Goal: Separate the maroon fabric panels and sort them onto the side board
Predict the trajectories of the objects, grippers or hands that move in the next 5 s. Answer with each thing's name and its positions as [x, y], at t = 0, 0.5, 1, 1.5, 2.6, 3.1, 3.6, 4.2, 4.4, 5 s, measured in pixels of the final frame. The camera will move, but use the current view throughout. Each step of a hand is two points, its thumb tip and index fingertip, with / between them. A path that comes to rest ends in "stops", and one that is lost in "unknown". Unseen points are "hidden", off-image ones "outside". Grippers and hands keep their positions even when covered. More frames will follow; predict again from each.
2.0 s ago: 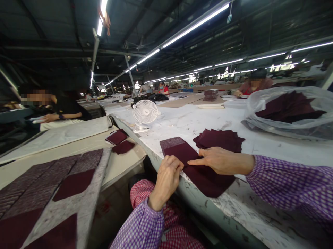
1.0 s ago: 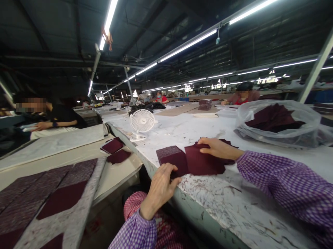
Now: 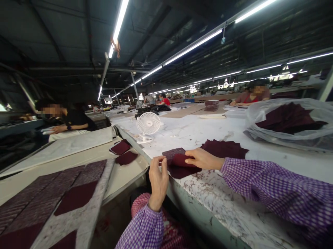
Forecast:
maroon fabric panel: [182, 160] [204, 132] [220, 149] stops
maroon fabric panel: [182, 172] [184, 163] [196, 188] [206, 189] [211, 189] [212, 189] [212, 190] [211, 188] stops
left hand: [166, 160]/[168, 159] [183, 168]/[183, 164] [186, 171]/[181, 159] [189, 160]/[192, 164] [198, 168]/[203, 171] [198, 169]/[205, 173] [197, 170]/[206, 169] [192, 170]/[197, 174] [189, 172]/[193, 175] [182, 173]/[184, 177]
right hand: [186, 161]/[190, 163] [206, 130]/[206, 135] [201, 165]/[190, 152] [211, 172]/[198, 161] [209, 165]/[209, 167] [213, 164]/[207, 164] [215, 161]/[203, 162] [214, 169]/[203, 171] [214, 171]/[200, 172] [207, 172]/[188, 174]

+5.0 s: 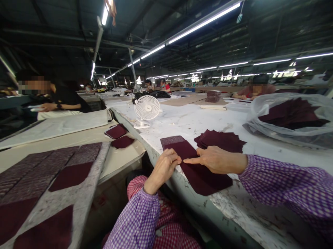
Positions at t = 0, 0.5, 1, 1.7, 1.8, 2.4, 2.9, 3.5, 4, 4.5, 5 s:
maroon fabric panel: [206, 176] [205, 169] [218, 143] [224, 139] stops
maroon fabric panel: [176, 145] [176, 145] [181, 146] [130, 135] [134, 133] [206, 179] [207, 174] [208, 176] [208, 175] [205, 176] [205, 176]
left hand: [179, 160]/[181, 164] [183, 164]/[181, 158] [179, 153]/[182, 156] [132, 137]/[131, 135] [137, 136]/[137, 136] [196, 161]/[197, 160] [194, 156]/[198, 156] [195, 155]/[199, 159] [195, 156]/[197, 159] [185, 160]/[187, 163] [177, 160]/[178, 162]
right hand: [204, 160]/[185, 160] [203, 153]/[203, 153] [212, 131]/[210, 132] [186, 154]/[181, 150] [185, 153]/[181, 150] [203, 161]/[193, 148] [208, 148]/[203, 150] [205, 154]/[205, 157] [208, 154]/[199, 156] [210, 159]/[193, 159] [200, 159]/[181, 160]

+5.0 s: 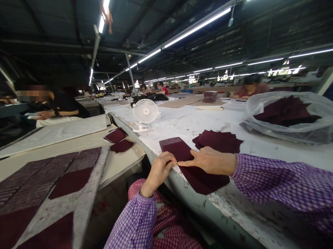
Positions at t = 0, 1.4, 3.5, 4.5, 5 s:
maroon fabric panel: [204, 176] [216, 145] [220, 139] stops
maroon fabric panel: [175, 147] [180, 146] [149, 135] [195, 155] [208, 175]
left hand: [176, 161]/[178, 164] [181, 155]/[183, 156] [140, 141]/[140, 141] [190, 172]/[192, 172] [193, 154]/[193, 152]
right hand: [199, 159]/[181, 161] [204, 138]/[199, 139] [185, 149]/[182, 147] [193, 144]/[186, 156] [202, 160]/[196, 153]

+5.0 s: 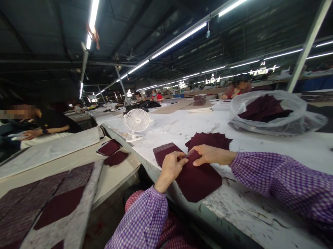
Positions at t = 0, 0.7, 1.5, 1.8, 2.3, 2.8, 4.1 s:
maroon fabric panel: [198, 178] [199, 178] [199, 178] [195, 179] [193, 180] [189, 177] [203, 144]
left hand: [186, 159]/[186, 156] [187, 160]/[191, 162] [187, 161]/[191, 163] [176, 166]/[181, 166] [174, 167]/[178, 168] [171, 167]/[173, 161] [169, 156]/[171, 159]
right hand: [194, 164]/[189, 157] [198, 156]/[196, 157] [199, 158]/[191, 161] [201, 161]/[189, 162] [195, 163]/[179, 165] [190, 164]/[185, 161] [174, 150]/[175, 152]

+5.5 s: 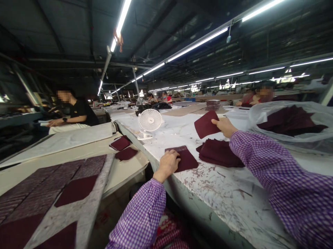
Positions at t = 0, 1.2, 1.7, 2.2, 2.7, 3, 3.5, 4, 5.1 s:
maroon fabric panel: [184, 158] [210, 188] [211, 189] [212, 189] [212, 189] [213, 189] [210, 188] [210, 189] [220, 154]
left hand: [180, 158]/[181, 156] [198, 165]/[199, 162] [200, 167]/[203, 169] [201, 167]/[203, 171] [202, 167]/[204, 170] [202, 167]/[204, 171] [189, 169]/[192, 172] [186, 170]/[188, 171] [191, 169]/[188, 167]

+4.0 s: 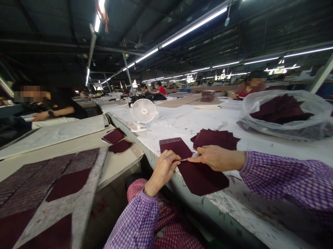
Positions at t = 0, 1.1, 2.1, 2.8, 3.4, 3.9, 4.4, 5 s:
maroon fabric panel: [203, 176] [214, 144] [217, 136] stops
maroon fabric panel: [175, 147] [176, 146] [139, 139] [193, 162] [204, 167] [205, 160] [206, 176] [206, 175]
left hand: [180, 160]/[183, 161] [185, 159]/[183, 157] [132, 141]/[130, 138] [196, 171]/[198, 174] [191, 152]/[194, 153] [192, 143]/[195, 145] [190, 156]/[194, 157] [192, 155]/[196, 157]
right hand: [206, 159]/[188, 160] [211, 134]/[209, 133] [180, 153]/[176, 147] [196, 154]/[190, 146] [205, 147]/[199, 147] [203, 135]/[197, 138] [203, 149]/[199, 150] [205, 151]/[201, 153]

